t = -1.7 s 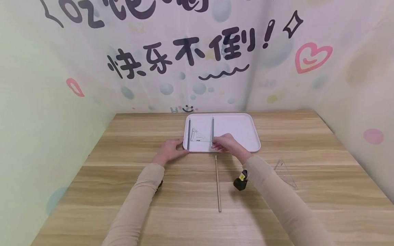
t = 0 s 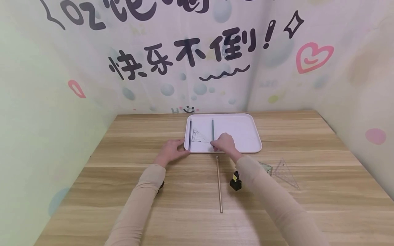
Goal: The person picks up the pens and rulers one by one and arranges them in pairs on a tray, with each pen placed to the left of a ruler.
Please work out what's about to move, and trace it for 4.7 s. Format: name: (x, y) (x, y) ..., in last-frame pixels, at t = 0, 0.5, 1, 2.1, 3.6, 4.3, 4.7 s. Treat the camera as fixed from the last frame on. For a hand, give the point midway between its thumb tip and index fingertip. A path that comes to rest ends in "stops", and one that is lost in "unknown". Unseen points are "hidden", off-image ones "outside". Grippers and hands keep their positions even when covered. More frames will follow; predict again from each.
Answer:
right hand: (213, 146) (215, 146) (215, 146) (216, 145) (215, 141) (226, 148) (230, 152)

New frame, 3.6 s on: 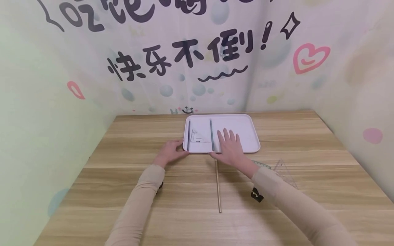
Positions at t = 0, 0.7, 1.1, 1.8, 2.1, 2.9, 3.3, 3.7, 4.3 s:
right hand: (214, 142) (225, 148) (229, 152) (241, 156) (244, 160) (253, 167) (258, 172) (260, 173) (261, 171)

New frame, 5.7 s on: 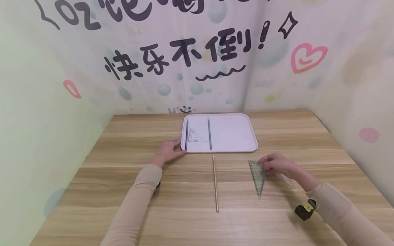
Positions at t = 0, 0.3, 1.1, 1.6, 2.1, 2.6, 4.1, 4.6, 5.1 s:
teal translucent triangle ruler: (258, 174) (257, 175) (254, 173) (252, 170) (249, 167) (244, 161) (236, 144) (234, 141) (233, 138)
right hand: (260, 166) (259, 165) (252, 161) (250, 159) (247, 156) (243, 150) (238, 136) (237, 132) (236, 130)

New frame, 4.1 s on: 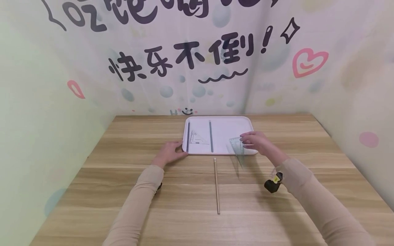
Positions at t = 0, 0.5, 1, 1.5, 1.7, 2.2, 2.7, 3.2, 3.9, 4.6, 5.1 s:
teal translucent triangle ruler: (238, 146) (236, 143) (235, 140) (234, 138) (234, 137) (230, 136) (227, 136) (225, 137) (224, 136) (221, 135) (219, 135)
right hand: (240, 139) (239, 135) (238, 132) (237, 129) (237, 128) (235, 127) (232, 128) (230, 129) (228, 128) (225, 127) (223, 127)

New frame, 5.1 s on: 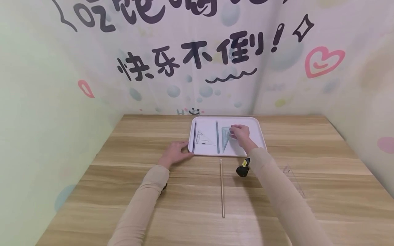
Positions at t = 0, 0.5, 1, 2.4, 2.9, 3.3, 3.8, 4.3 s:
right hand: (230, 128) (231, 128) (235, 128) (238, 138) (235, 144) (234, 153) (233, 165) (227, 176)

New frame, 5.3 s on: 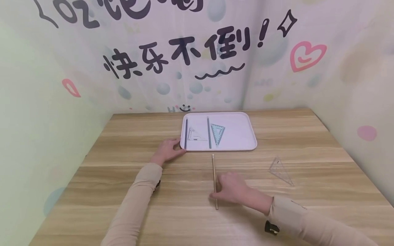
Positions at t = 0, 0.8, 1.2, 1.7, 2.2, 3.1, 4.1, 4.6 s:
right hand: (215, 192) (216, 199) (217, 199) (217, 199) (219, 198) (222, 196) (220, 194) (219, 194)

